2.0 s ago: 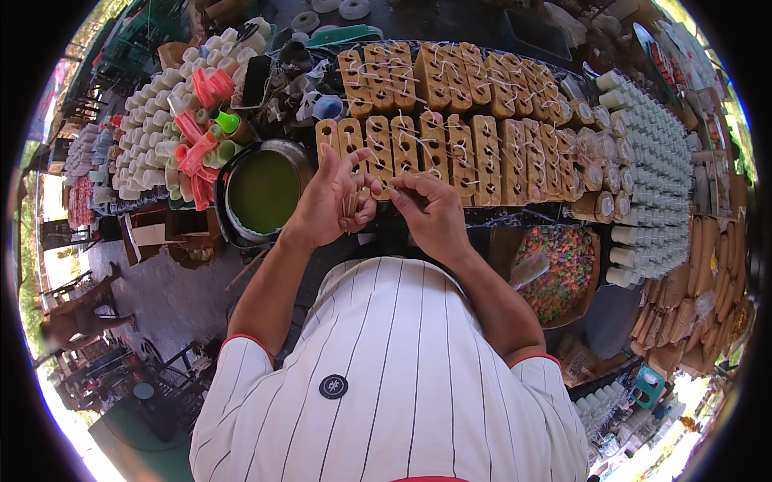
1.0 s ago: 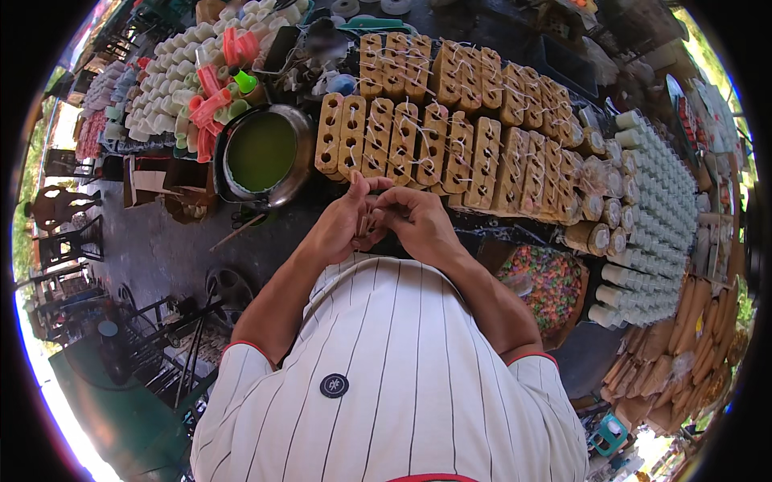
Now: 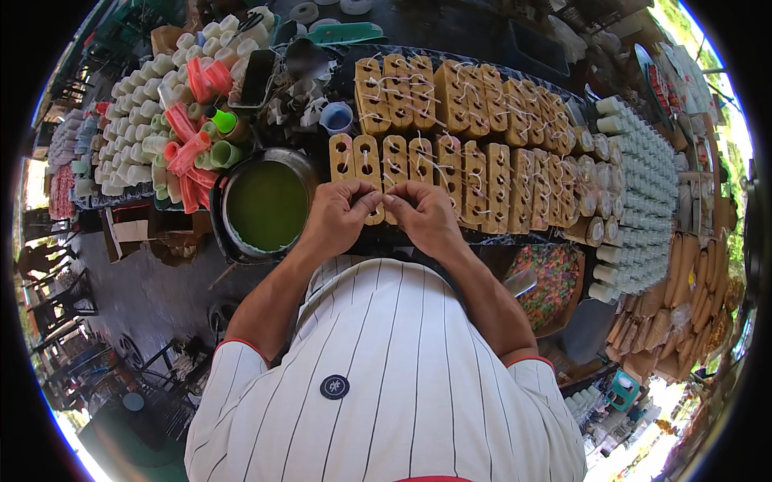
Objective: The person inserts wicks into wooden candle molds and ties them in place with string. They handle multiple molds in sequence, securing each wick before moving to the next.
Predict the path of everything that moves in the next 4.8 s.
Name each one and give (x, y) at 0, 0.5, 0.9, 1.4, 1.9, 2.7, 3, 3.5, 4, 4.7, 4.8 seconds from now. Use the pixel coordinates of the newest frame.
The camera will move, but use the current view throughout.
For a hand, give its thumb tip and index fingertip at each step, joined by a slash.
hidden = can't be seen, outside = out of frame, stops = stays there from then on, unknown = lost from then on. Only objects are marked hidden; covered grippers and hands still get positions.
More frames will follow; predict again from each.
thin wooden wick-holder stick: (382, 196) (375, 180) (373, 177) (387, 179) (386, 185) (386, 194) (403, 175) (392, 160) (374, 153) (366, 146) (366, 146)
left hand: (376, 195)/(377, 198) (370, 181)/(370, 182) (374, 181)/(380, 190) (382, 192)/(384, 198) (388, 192)/(389, 199) (378, 196)/(382, 191) (355, 158)/(360, 150) (350, 132)/(348, 131) (344, 145)/(344, 144) (360, 142)/(356, 142) (359, 141)/(356, 141)
right hand: (386, 199)/(386, 201) (377, 190)/(378, 186) (380, 187)/(373, 171) (393, 172)/(393, 165) (389, 179)/(398, 173) (389, 190)/(389, 186) (404, 180)/(404, 179) (403, 168)/(401, 163) (389, 159)/(386, 163) (380, 158)/(374, 152) (382, 161)/(372, 151)

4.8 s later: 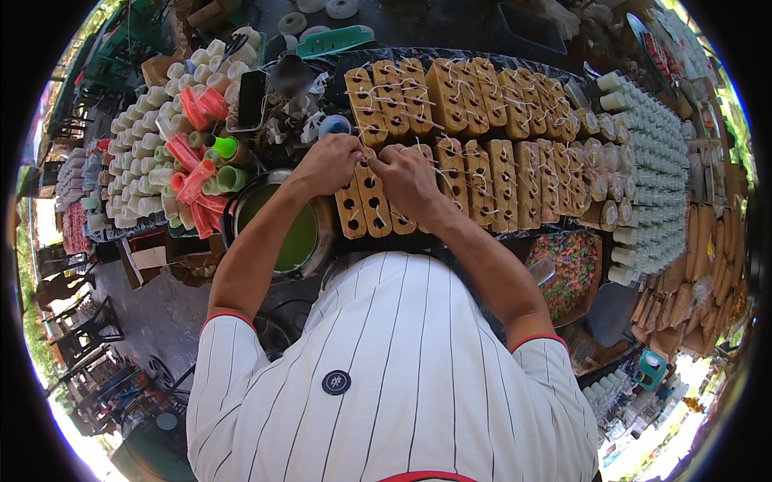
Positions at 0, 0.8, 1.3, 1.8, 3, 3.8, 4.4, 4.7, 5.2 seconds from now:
thin wooden wick-holder stick: hidden (362, 157) (378, 176) (392, 220) (406, 206) (367, 176) stops
left hand: (358, 154)/(355, 153) (300, 114)/(350, 123) (351, 166)/(367, 165) (386, 212)/(383, 213) (358, 177)/(359, 168) (353, 179)/(349, 177) (356, 175)/(356, 172) (361, 177)/(360, 173) (362, 176)/(361, 173)
right hand: (383, 171)/(372, 162) (371, 167)/(370, 155) (395, 165)/(385, 164) (399, 225)/(394, 215) (415, 213)/(409, 215) (383, 185)/(382, 182) (381, 189)/(375, 181) (384, 193)/(378, 185) (384, 200)/(379, 190)

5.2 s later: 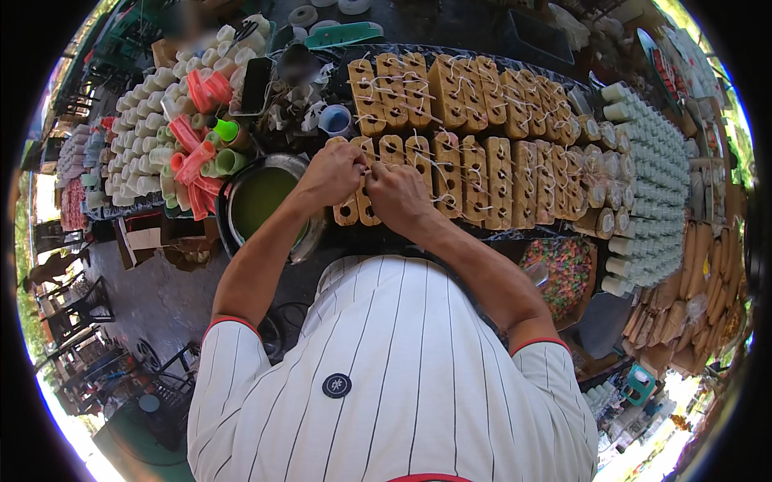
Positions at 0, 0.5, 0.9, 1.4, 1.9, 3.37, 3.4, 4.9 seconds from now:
thin wooden wick-holder stick: hidden (357, 187) (381, 202) (398, 213) (391, 225) (361, 188) (361, 187) (367, 183)
left hand: (359, 165)/(358, 163) (305, 135)/(359, 147) (358, 172)/(383, 179) (395, 217)/(396, 217) (385, 227)/(383, 228) (354, 191)/(355, 189) (355, 191)/(356, 188) (293, 147)/(350, 147)
right hand: (379, 191)/(375, 180) (367, 197)/(367, 191) (380, 194)/(378, 194) (402, 194)/(396, 195) (396, 225)/(397, 226) (376, 195)/(377, 186) (375, 192)/(376, 184) (369, 212)/(369, 200)

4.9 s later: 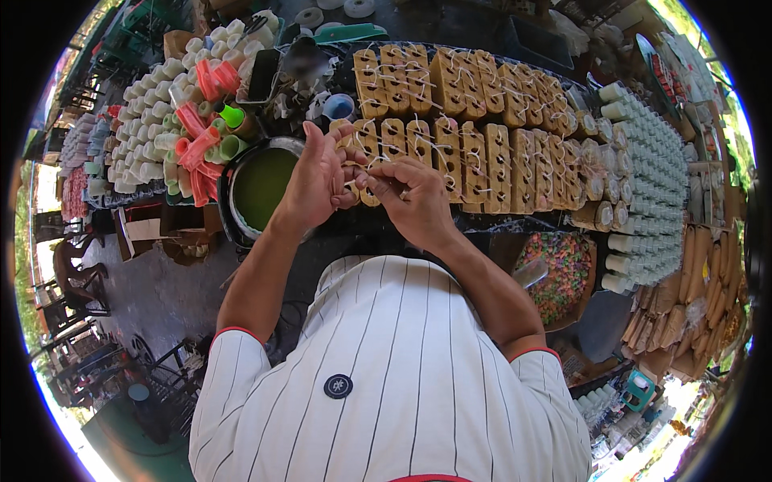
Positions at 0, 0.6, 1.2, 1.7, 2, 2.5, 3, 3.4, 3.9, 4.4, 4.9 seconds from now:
thin wooden wick-holder stick: (365, 175) (394, 194) (399, 205) (405, 221) (398, 224) (399, 219) (399, 215) (401, 215) (398, 209) stops
left hand: (299, 118)/(353, 128) (387, 204)/(388, 200) (391, 216)/(388, 217) (401, 234)/(396, 234) (395, 233)/(393, 233) (394, 233)/(395, 232) (395, 234)/(396, 233) (395, 235)/(396, 232) (389, 222)/(385, 219) (396, 224)/(396, 219) (388, 224)/(392, 221)
right hand: (369, 186)/(370, 176) (398, 184)/(394, 183) (409, 194)/(403, 196) (417, 200)/(409, 197) (405, 217)/(399, 215) (413, 203)/(407, 204) (408, 205)/(403, 205) (411, 199)/(402, 201) (411, 195)/(404, 196) (407, 195)/(394, 200) (406, 195)/(402, 199)

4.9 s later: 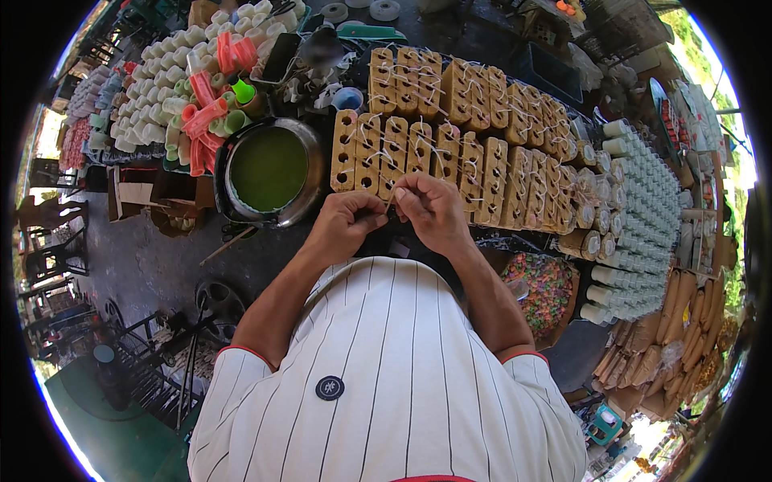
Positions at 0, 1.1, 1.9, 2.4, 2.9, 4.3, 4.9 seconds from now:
thin wooden wick-holder stick: (390, 202) (397, 191) (392, 207) (380, 222) (376, 224) (382, 222) (389, 227)
left hand: (378, 218)/(382, 216) (381, 205)/(381, 199) (377, 216)/(377, 217) (374, 222)/(373, 223) (372, 221)/(369, 223) (375, 221)/(374, 223) (379, 242)/(382, 239)
right hand: (399, 191)/(395, 195) (420, 171)/(409, 173) (402, 198)/(400, 188) (390, 234)/(383, 225) (378, 230)/(377, 231) (382, 226)/(382, 227) (399, 219)/(391, 221)

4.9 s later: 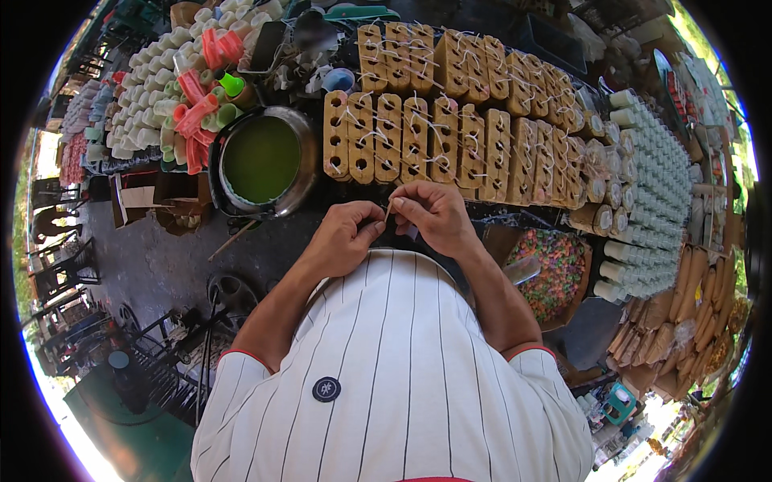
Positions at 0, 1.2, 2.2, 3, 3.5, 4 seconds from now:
thin wooden wick-holder stick: (388, 210) (398, 204) (394, 216) (347, 221) (343, 221) (355, 210)
left hand: (378, 226)/(382, 223) (394, 218)/(397, 214) (383, 235)/(384, 227) (335, 234)/(339, 231) (333, 227)/(336, 220) (346, 219)/(349, 218)
right hand: (397, 201)/(390, 203) (408, 192)/(398, 195) (402, 208)/(397, 210) (356, 211)/(350, 212) (355, 216)/(351, 211) (364, 205)/(358, 208)

